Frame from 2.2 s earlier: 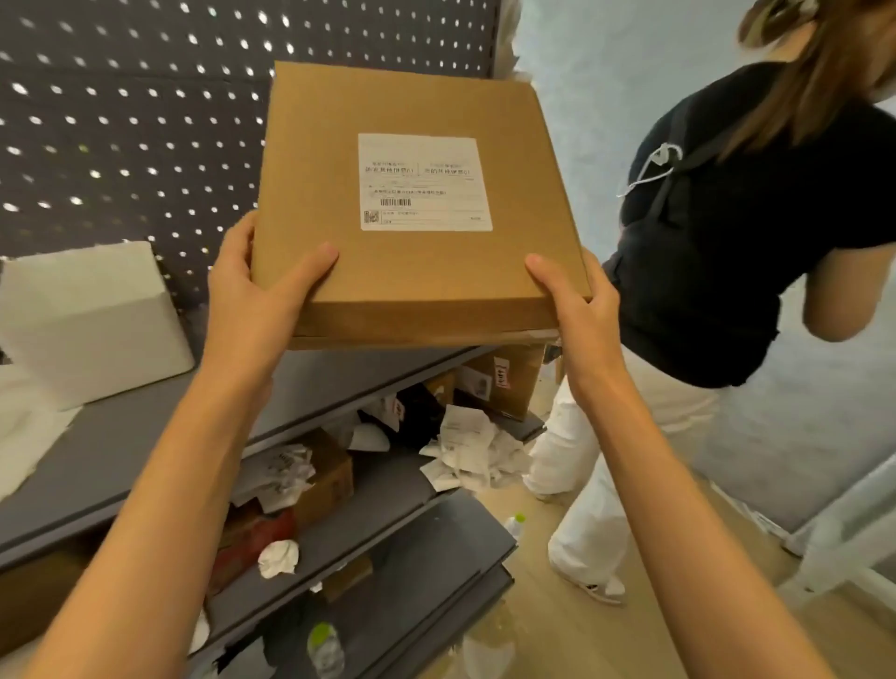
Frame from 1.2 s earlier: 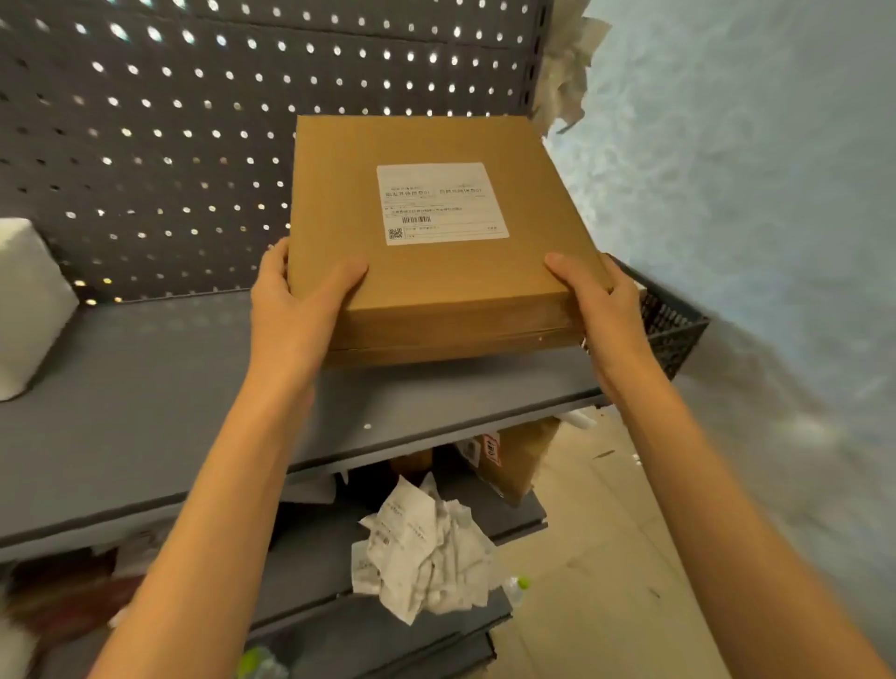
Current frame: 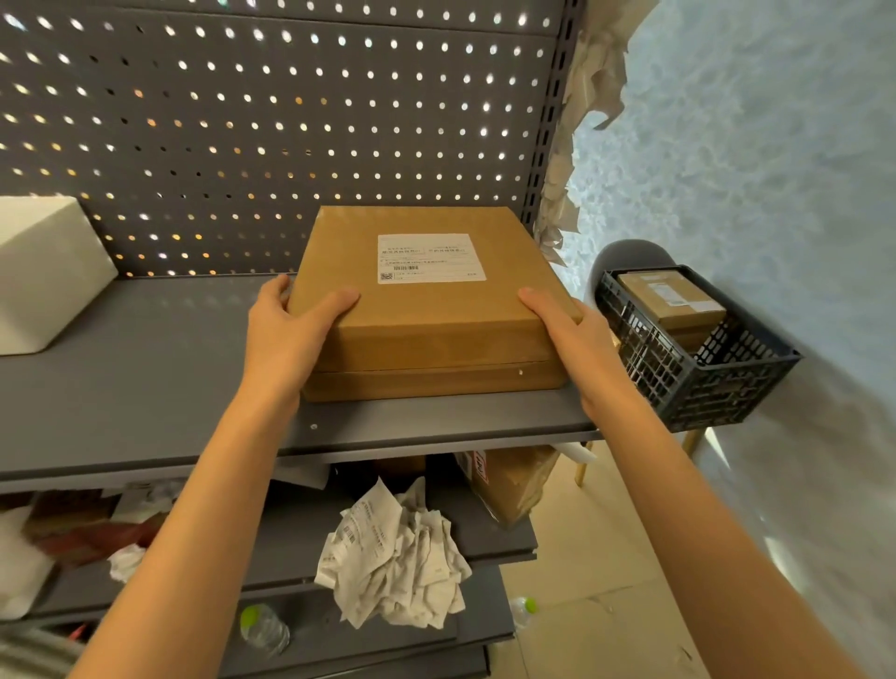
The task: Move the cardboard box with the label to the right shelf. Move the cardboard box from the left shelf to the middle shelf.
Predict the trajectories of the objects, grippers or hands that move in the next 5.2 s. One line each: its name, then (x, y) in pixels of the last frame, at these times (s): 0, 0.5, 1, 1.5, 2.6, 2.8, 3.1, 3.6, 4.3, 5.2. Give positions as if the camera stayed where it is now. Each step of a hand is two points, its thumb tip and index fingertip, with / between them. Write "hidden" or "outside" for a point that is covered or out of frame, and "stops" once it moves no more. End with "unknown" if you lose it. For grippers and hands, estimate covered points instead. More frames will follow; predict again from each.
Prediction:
cardboard box with pre-attached label: (431, 297) (302, 285) stops
left hand: (348, 277)/(289, 262) (285, 285)/(254, 259) outside outside unknown
right hand: (524, 285)/(530, 289) (495, 270)/(518, 219) (145, 328)/(177, 280) outside unknown

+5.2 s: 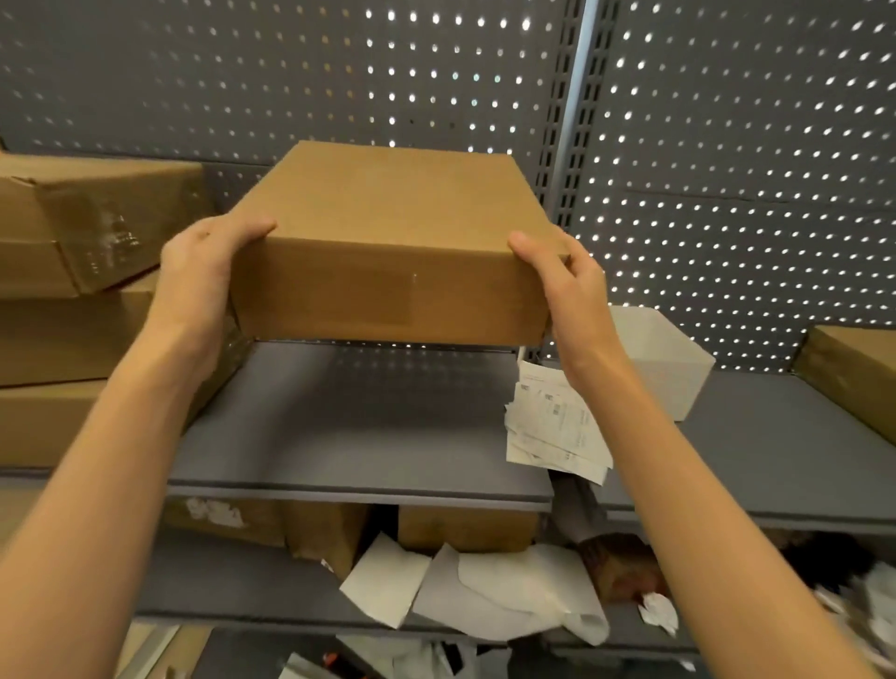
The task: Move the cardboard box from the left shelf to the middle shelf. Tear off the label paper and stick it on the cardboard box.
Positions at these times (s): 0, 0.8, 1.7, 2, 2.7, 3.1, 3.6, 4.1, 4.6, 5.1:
plain cardboard box: (395, 245) (382, 374) stops
white printed shipping label: (557, 417) (557, 417) (557, 417) (557, 417) (557, 417) (563, 435) (564, 415) (580, 393) (586, 414) (585, 405)
left hand: (273, 207)/(278, 217) (285, 367)/(278, 359) (349, 353)/(342, 331) (474, 380)/(466, 375) (595, 438)/(569, 400) (595, 437)/(569, 409) (558, 400)/(541, 362) (553, 364)/(538, 354) (590, 375)/(579, 358) (606, 379)/(578, 333)
right hand: (512, 234)/(520, 220) (461, 382)/(482, 361) (537, 385)/(554, 363) (585, 406)/(600, 384) (597, 449)/(600, 410) (597, 450)/(593, 419) (615, 423)/(607, 396) (639, 391)/(630, 374) (637, 385)/(625, 383) (631, 384)/(623, 392)

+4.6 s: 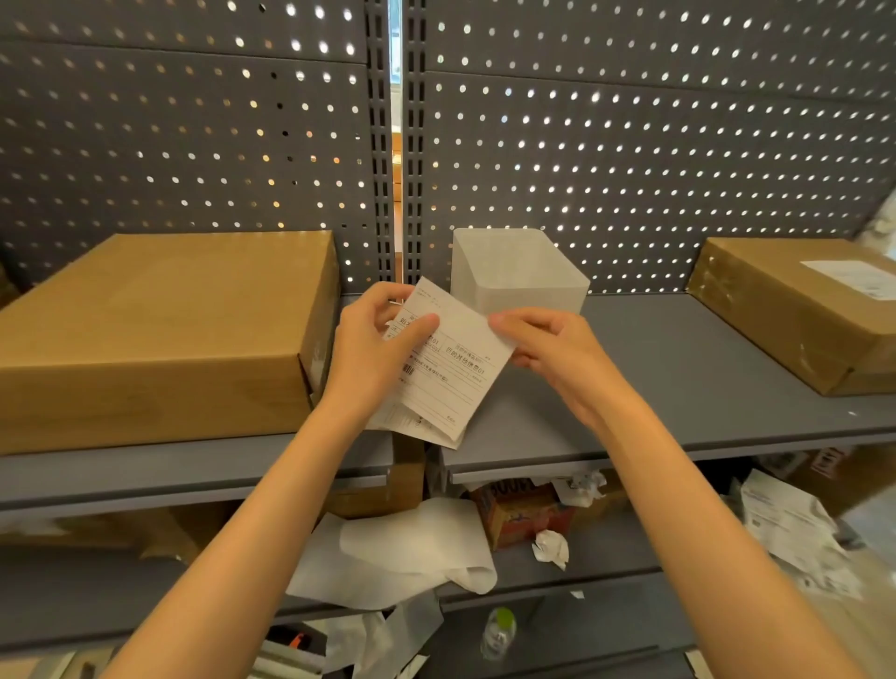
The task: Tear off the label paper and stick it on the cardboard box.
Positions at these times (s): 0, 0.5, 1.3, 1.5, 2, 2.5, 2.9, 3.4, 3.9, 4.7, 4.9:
white printed shipping label: (445, 358) (440, 349) (439, 368) (435, 363) (487, 358) (485, 361) (466, 363) (454, 366) (453, 371) (459, 372) (461, 371)
left hand: (434, 312)/(424, 292) (451, 315)/(418, 260) (470, 310)/(469, 295) (463, 305)/(462, 290) (467, 297)/(463, 290) (463, 295)/(465, 284) (468, 296)/(462, 278) (466, 304)/(466, 292) (469, 308)/(468, 296) stops
right hand: (491, 319)/(480, 318) (482, 319)/(470, 330) (481, 308)/(457, 297) (473, 307)/(460, 292) (465, 296)/(460, 285) (451, 309)/(446, 290) (460, 300)/(458, 290) (458, 308)/(455, 298) (458, 308)/(452, 302) (460, 312)/(455, 309) (462, 311)/(458, 311)

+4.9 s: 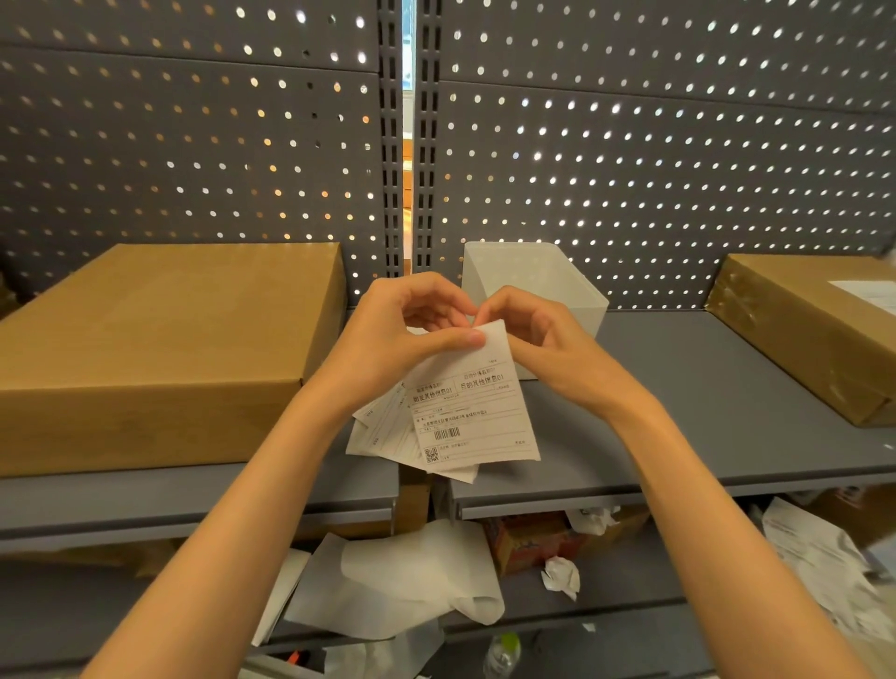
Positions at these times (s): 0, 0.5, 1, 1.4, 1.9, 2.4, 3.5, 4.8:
white printed shipping label: (472, 396) (475, 400) (469, 407) (470, 403) (481, 397) (481, 394) (453, 350) (468, 391)
left hand: (487, 338)/(480, 317) (489, 338)/(490, 320) (489, 340)/(493, 319) (491, 349)/(494, 321) (500, 342)/(501, 320) (493, 335)/(495, 307) (442, 293)/(433, 280) (486, 317)/(485, 308)
right hand: (475, 334)/(471, 335) (478, 333)/(470, 334) (477, 335)/(469, 335) (479, 335)/(470, 333) (483, 329)/(472, 329) (485, 328)/(479, 330) (506, 319)/(498, 318) (486, 295)/(469, 316)

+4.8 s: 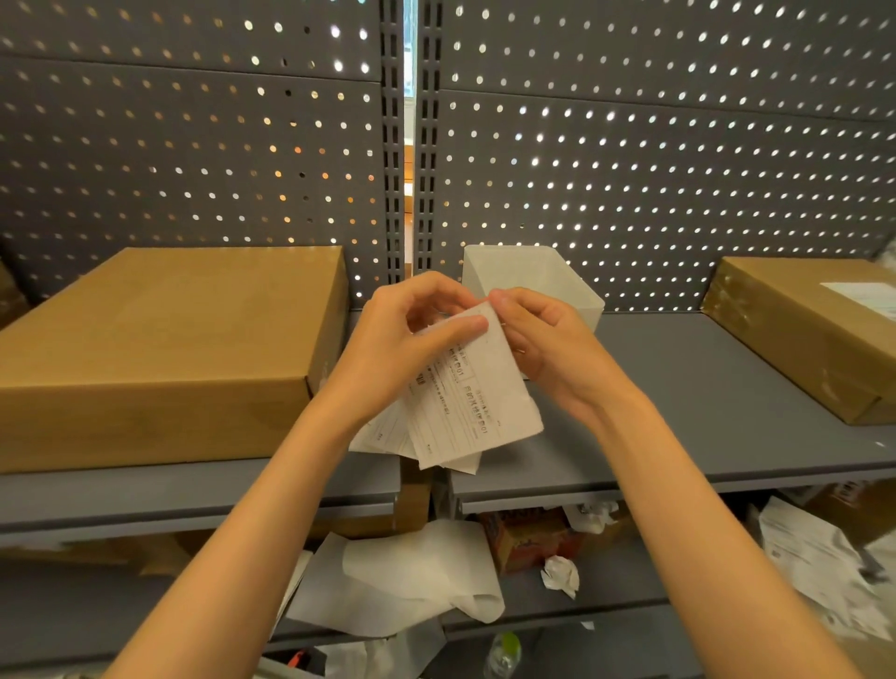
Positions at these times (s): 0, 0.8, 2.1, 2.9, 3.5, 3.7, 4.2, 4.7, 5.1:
white printed shipping label: (468, 388) (459, 392) (450, 389) (449, 390) (481, 358) (475, 340) (449, 297) (401, 251) (357, 230)
left hand: (485, 316)/(484, 308) (493, 314)/(487, 312) (488, 317)/(483, 311) (489, 312)/(496, 304) (467, 274)/(477, 274) (452, 252)/(462, 253) (408, 211)/(416, 214) (333, 165)/(345, 169) (271, 149)/(286, 148)
right hand: (485, 295)/(469, 315) (486, 301)/(445, 321) (485, 309)/(447, 321) (479, 314)/(450, 321) (480, 324)/(462, 338) (479, 321)/(458, 331) (484, 347)/(467, 358) (498, 341)/(496, 359) (523, 327)/(520, 345)

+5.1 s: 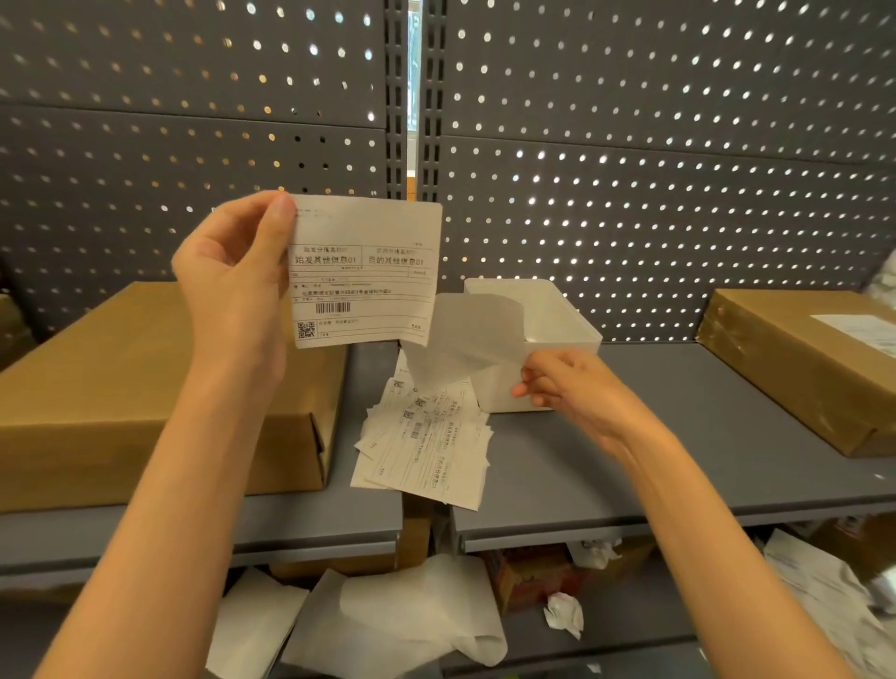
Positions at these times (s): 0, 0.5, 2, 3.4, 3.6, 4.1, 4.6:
white printed shipping label: (364, 272) (318, 258) (393, 286) (174, 302) (191, 306) (193, 327) (207, 334)
translucent label backing paper: (466, 339) (553, 340) (501, 320) hidden hidden hidden hidden
left hand: (284, 198)/(298, 197) (240, 188)/(254, 186) (322, 217)/(335, 217) (113, 262)/(110, 235) (141, 282)/(144, 257) (147, 305)/(147, 280) (160, 309)/(165, 286)
right hand: (523, 361)/(521, 379) (578, 311)/(581, 344) (477, 245)/(468, 269) (235, 284)/(228, 260) (240, 293)/(239, 271) (237, 311)/(242, 293) (252, 319)/(253, 302)

